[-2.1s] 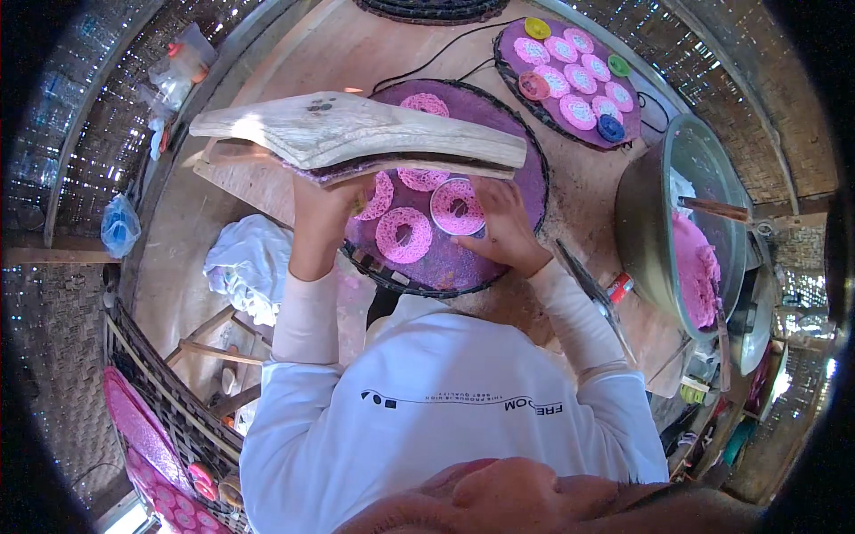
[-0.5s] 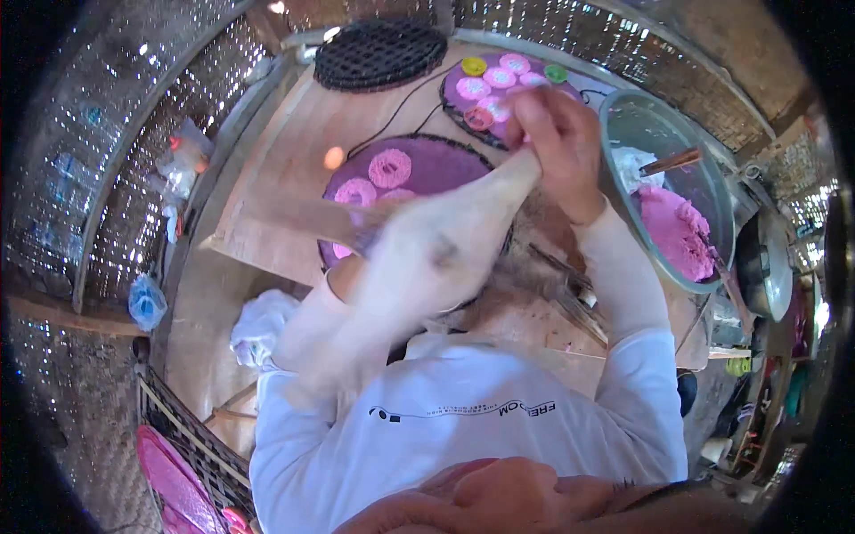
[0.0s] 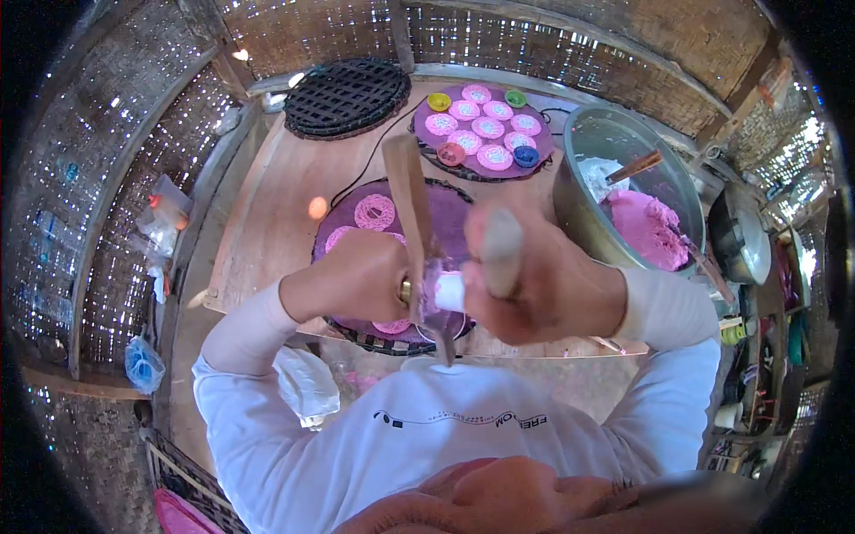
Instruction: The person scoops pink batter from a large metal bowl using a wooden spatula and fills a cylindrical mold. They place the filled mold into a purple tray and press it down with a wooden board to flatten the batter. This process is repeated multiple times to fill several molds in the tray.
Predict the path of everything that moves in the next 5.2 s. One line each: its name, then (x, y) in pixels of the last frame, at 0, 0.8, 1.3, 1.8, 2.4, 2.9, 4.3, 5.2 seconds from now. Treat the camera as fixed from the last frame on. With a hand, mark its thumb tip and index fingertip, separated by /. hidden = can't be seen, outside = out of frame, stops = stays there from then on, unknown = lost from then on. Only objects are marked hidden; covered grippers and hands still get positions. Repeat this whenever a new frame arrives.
pale wooden press handle with white plunger: (497, 267) (463, 172) (513, 136) (603, 164) (526, 140) (497, 117) (564, 236) (515, 194)
wooden dough press with brass cylinder: (427, 280) (384, 250) (530, 192) (625, 213) (553, 173) (517, 139) (459, 279) (479, 186)
wooden spatula coated in pink batter: (703, 263) (713, 265) (706, 238) (679, 237) (645, 204) (625, 243) (686, 256) (686, 256)
left hand: (404, 298)/(410, 274) (443, 203)/(414, 169) (530, 166)/(519, 153) (617, 203)/(619, 178) (538, 148)/(526, 151) (534, 140)/(523, 120) (467, 300)/(455, 271) (316, 311)/(280, 312)
right hand: (478, 283)/(479, 232) (674, 238)/(682, 233) (729, 271)/(726, 271) (688, 258)/(687, 235) (665, 251)/(670, 234) (666, 278)/(665, 258) (543, 302)/(545, 174) (508, 240)/(483, 234)

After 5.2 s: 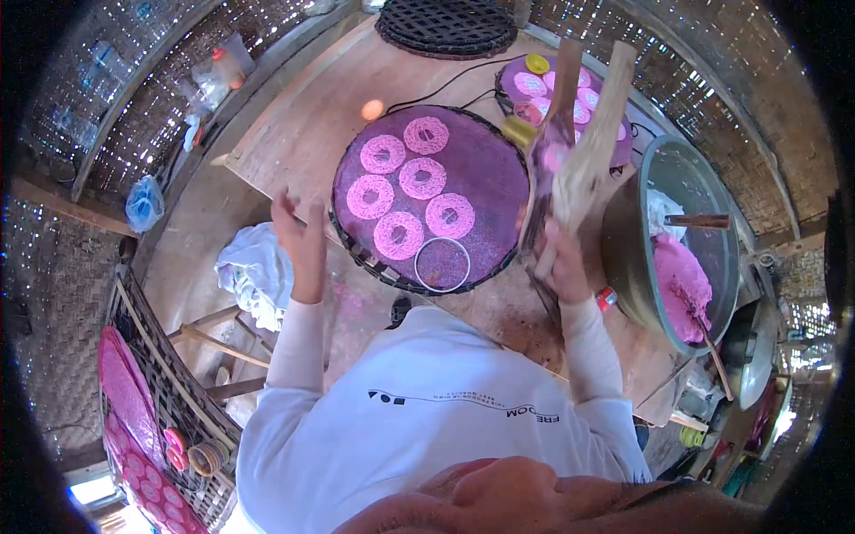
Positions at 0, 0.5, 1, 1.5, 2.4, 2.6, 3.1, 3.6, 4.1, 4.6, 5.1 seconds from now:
pale wooden press handle with white plunger: (577, 180) (563, 124) (556, 204) (442, 141) (384, 175) (398, 175) (369, 174) (429, 158) (298, 124) (294, 139) (374, 146)
wooden dough press with brass cylinder: (545, 154) (534, 125) (530, 180) (392, 162) (357, 192) (373, 198) (345, 185) (400, 182) (295, 159) (292, 171) (346, 167)
white ring mold: (442, 264) (442, 264) (442, 264) (442, 264) (442, 264) (442, 264) (442, 264) (442, 264) (388, 218) (429, 222) (431, 235)
round woven tray with purple mat: (430, 198) (434, 196) (438, 184) stops
left hand: (328, 204)/(293, 191) (343, 224)/(328, 204) (353, 137)/(352, 116) (269, 40)/(343, 8) (287, 121)/(298, 125) (303, 125)/(314, 131) (286, 116)/(291, 131) (307, 144)/(357, 120) (328, 162)/(319, 140) (318, 172)/(309, 148) (384, 183)/(382, 152)
right hand: (549, 220)/(527, 203) (544, 168)/(532, 169) (519, 244)/(517, 226) (450, 177)/(429, 197) (425, 193)/(432, 231) (435, 188)/(450, 234) (401, 192)/(439, 224) (437, 178)/(445, 214) (382, 235)/(389, 181) (426, 247)/(439, 175) (452, 210)/(469, 175)

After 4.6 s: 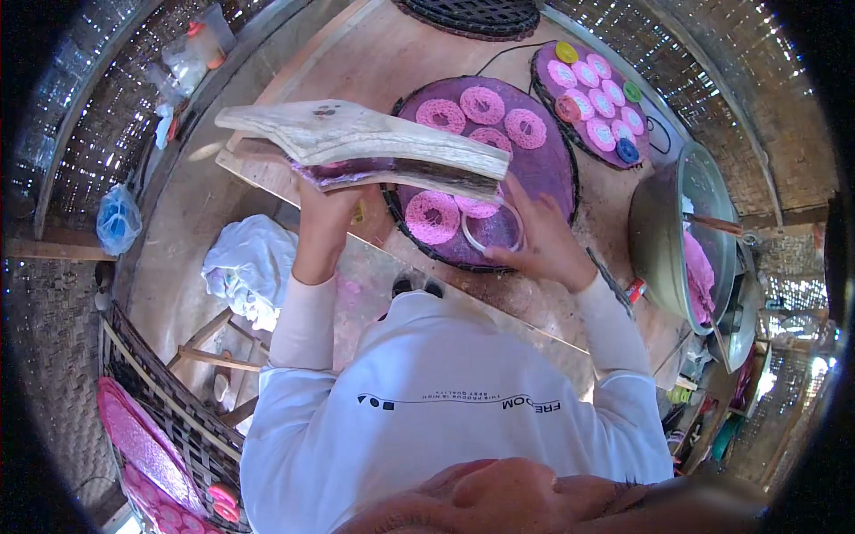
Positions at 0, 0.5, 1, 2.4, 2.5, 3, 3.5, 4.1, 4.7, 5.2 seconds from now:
pale wooden press handle with white plunger: (337, 133) (458, 152) (576, 213) (513, 224) (526, 226) (545, 184) (421, 147) (385, 143) (403, 147) (582, 252)
wooden dough press with brass cylinder: (337, 175) (421, 175) (542, 230) (497, 250) (509, 255) (467, 223) (418, 187) (392, 184) (404, 189) (509, 210)
white ring mold: (492, 227) (502, 245) (502, 245) (502, 245) (502, 245) (502, 245) (496, 241) (533, 176) (529, 202) (529, 203)
left hand: (374, 177)/(357, 145) (473, 196)/(467, 159) (440, 77)/(484, 93) (411, 142)/(413, 165) (420, 143)/(430, 164) (556, 220)/(555, 180) (462, 191)/(454, 163) (433, 172)/(416, 148) (439, 171)/(431, 151) (572, 246)/(580, 208)
right hand: (491, 255)/(505, 178) (552, 231)/(548, 186) (594, 232)/(565, 262) (539, 248)/(568, 272) (551, 246)/(580, 275) (591, 211)/(556, 215) (493, 272)/(512, 207) (524, 196)/(561, 146) (540, 205)/(564, 161) (699, 109)/(665, 95)

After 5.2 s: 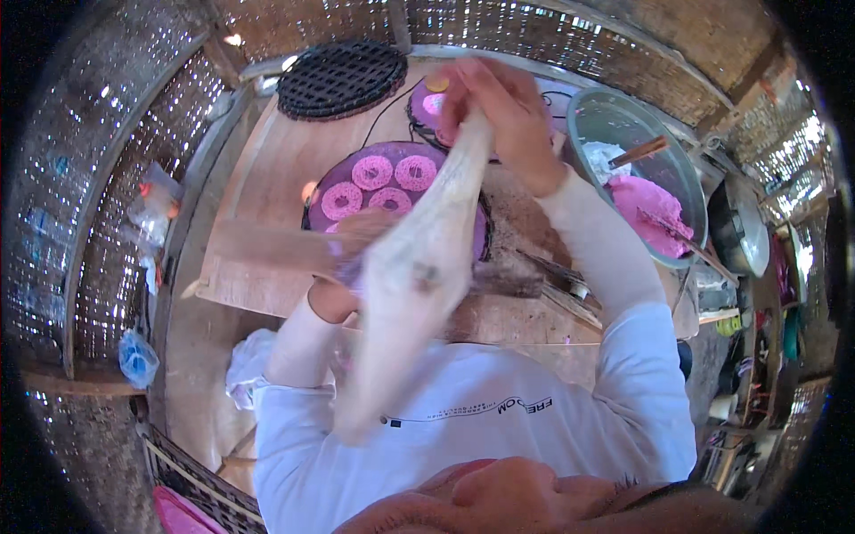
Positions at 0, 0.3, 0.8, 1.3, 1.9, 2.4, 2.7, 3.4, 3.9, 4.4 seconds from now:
pale wooden press handle with white plunger: (417, 267) (444, 238) (661, 298) (478, 172) (547, 161) (556, 151) (547, 149) (557, 148) (556, 155) (563, 123)
wooden dough press with brass cylinder: (351, 262) (395, 272) (386, 280) (344, 258) (525, 237) (564, 207) (557, 191) (562, 184) (550, 189) (591, 176)
wooden spatula coated in pink batter: (692, 246) (692, 246) (692, 246) (692, 246) (694, 225) (655, 214) (654, 203) (666, 229) (683, 242) (654, 197)
left hand: (421, 265)/(422, 229) (402, 268)/(404, 229) (405, 311)/(418, 264) (391, 209)/(363, 168) (537, 181)/(519, 161) (560, 165)/(542, 143) (555, 165)/(531, 140) (570, 159)/(535, 140) (559, 174)/(550, 148) (599, 179)/(596, 149)
right hand: (447, 78)/(428, 89) (404, 163)/(422, 105) (747, 238)/(752, 220) (643, 232)/(644, 222) (714, 242)/(712, 234) (662, 218)/(663, 217) (649, 216)/(648, 214) (666, 235)/(666, 234) (702, 250)/(698, 244) (679, 212)/(670, 209)

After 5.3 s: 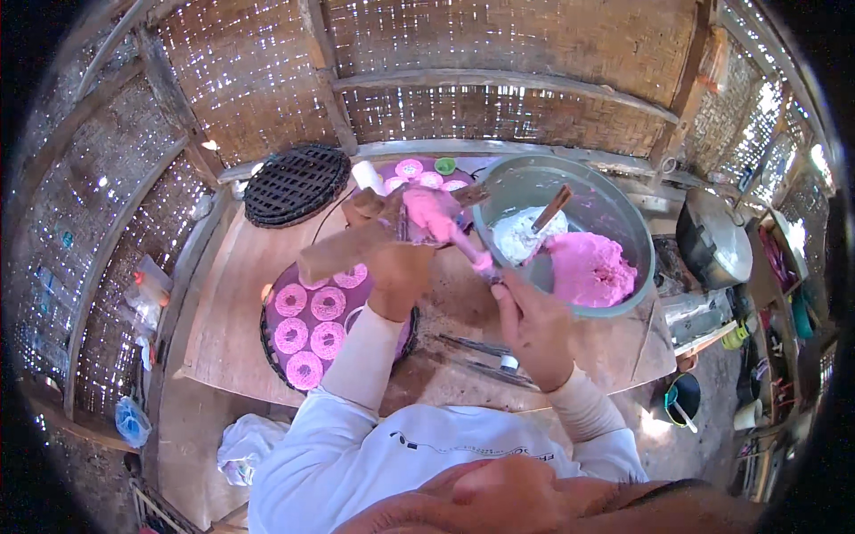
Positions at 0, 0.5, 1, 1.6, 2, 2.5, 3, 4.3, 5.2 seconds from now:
pale wooden press handle with white plunger: (374, 200) (377, 197) (384, 212) (426, 302) (502, 312) (443, 293) (422, 313) (460, 275) (380, 293)
wooden dough press with brass cylinder: (414, 216) (416, 215) (420, 253) (329, 235) (328, 241) (369, 331) (386, 336) (428, 280) (351, 296)
white ring mold: (363, 324) (363, 324) (363, 324) (363, 324) (363, 324) (363, 324) (363, 324) (344, 360) (353, 363)
wooden spatula coated in pink batter: (473, 254) (494, 253) (524, 264) (627, 285) stops
left hand: (392, 210)/(397, 190) (419, 211)/(401, 194) (413, 219)/(384, 211) (340, 264)/(343, 234) (350, 257)/(355, 244) (385, 344)/(374, 319) (401, 343)/(391, 332) (368, 407)/(367, 396) (365, 387)/(363, 380)
right hand: (505, 291)/(506, 275) (522, 290)/(524, 276) (572, 280)/(562, 277) (517, 290)/(493, 277) (535, 283)/(469, 293) (415, 343)/(437, 237) (399, 351)/(411, 286) (460, 336)/(454, 319) (391, 351)/(390, 342)

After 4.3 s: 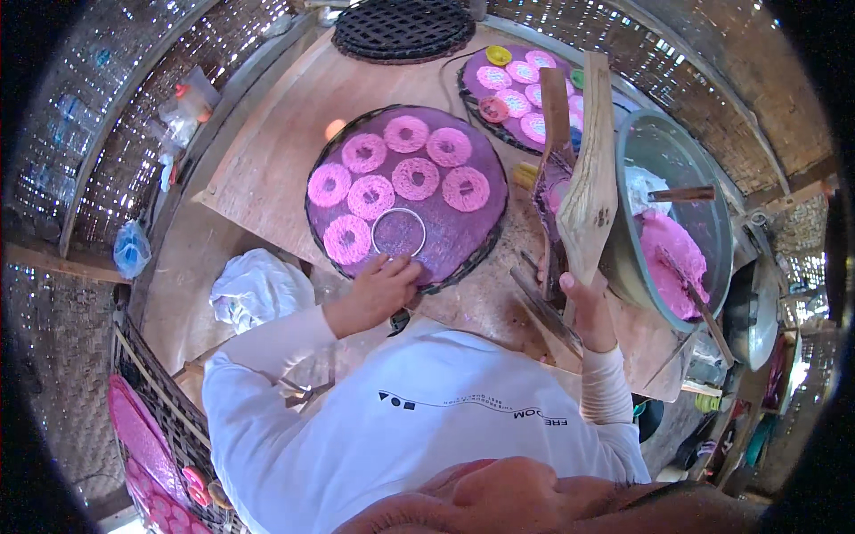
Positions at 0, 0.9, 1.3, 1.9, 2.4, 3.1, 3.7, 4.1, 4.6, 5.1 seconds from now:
pale wooden press handle with white plunger: (588, 207) (496, 184) (509, 197) (476, 180) (423, 197) (439, 196) (416, 213) (458, 176) (241, 208) (224, 244)
wooden dough press with brass cylinder: (550, 194) (456, 172) (467, 182) (426, 203) (396, 217) (415, 219) (394, 233) (420, 194) (258, 242) (246, 269)
white ring mold: (398, 234) (408, 241) (415, 232) (416, 235) (416, 235) (416, 235) (416, 235) (416, 235) (415, 234) (371, 259)
left hand: (407, 297)/(411, 284) (413, 273)/(413, 264) (420, 266)/(422, 251) (253, 111)/(313, 56) (297, 147)/(315, 157) (325, 148)/(335, 167) (302, 165)/(314, 182) (409, 219)/(415, 156) (288, 230)/(278, 219) (272, 260)/(265, 252)
right hand: (564, 275)/(554, 247) (484, 259)/(483, 245) (500, 268)/(500, 255) (496, 181)/(470, 220) (464, 204)/(459, 232) (472, 202)/(495, 232) (453, 216)/(489, 240) (486, 189)/(484, 218) (418, 260)/(425, 195) (387, 282)/(372, 214)

